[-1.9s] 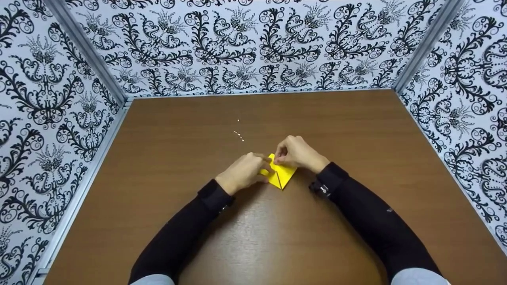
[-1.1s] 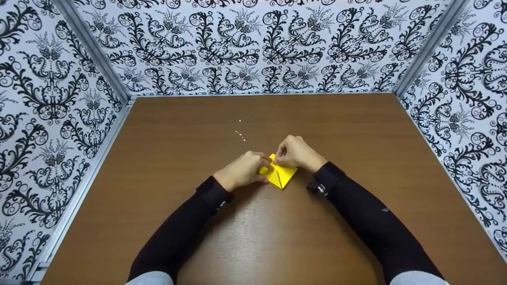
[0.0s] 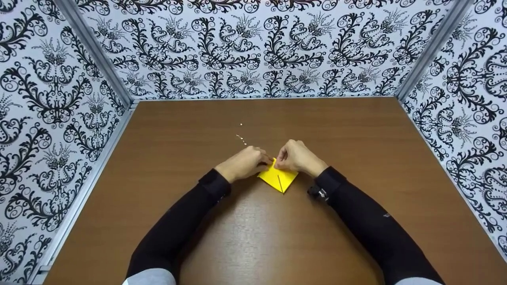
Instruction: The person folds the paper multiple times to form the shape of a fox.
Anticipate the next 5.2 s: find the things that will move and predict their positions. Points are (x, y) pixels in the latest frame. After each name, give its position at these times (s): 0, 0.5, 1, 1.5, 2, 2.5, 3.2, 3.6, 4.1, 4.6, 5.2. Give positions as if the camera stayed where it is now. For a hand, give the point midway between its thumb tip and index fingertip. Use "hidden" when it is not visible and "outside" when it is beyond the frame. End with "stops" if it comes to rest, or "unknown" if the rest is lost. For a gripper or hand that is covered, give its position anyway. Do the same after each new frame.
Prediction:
left hand: (273, 168) (268, 173) (264, 178) (260, 183) (256, 187) (256, 187) (266, 188) (279, 197) stops

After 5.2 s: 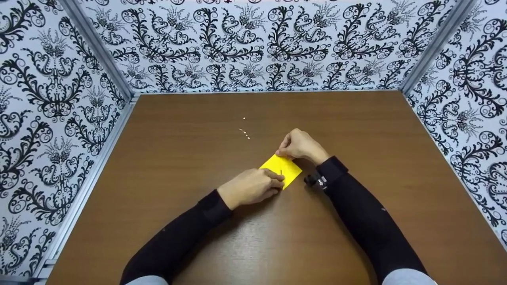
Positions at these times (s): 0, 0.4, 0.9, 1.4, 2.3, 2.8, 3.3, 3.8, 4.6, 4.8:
yellow origami paper: (282, 169) (281, 169) (282, 165) (285, 153) (277, 131) (273, 131) (274, 142) (276, 149) stops
left hand: (282, 193) (282, 193) (282, 189) (275, 170) (257, 153) (253, 150) stops
right hand: (280, 156) (279, 155) (283, 150) (286, 137) (285, 125) (284, 131) (282, 149) (283, 164) (290, 152) (290, 150)

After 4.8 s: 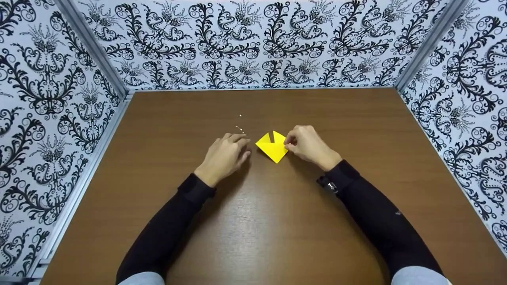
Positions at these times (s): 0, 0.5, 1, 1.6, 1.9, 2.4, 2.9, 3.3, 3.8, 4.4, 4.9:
left hand: (250, 148) (251, 148) (261, 154) (276, 160) (278, 161) (276, 161) (268, 156) (260, 150) (255, 147) (263, 150) (273, 163)

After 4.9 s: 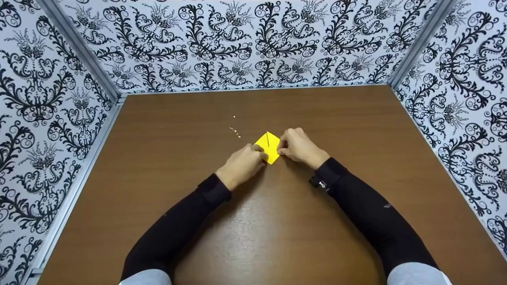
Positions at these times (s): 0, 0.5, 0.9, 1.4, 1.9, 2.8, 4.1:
right hand: (279, 153) (279, 156) (277, 159) (273, 166) (275, 164) (288, 151) (300, 142)

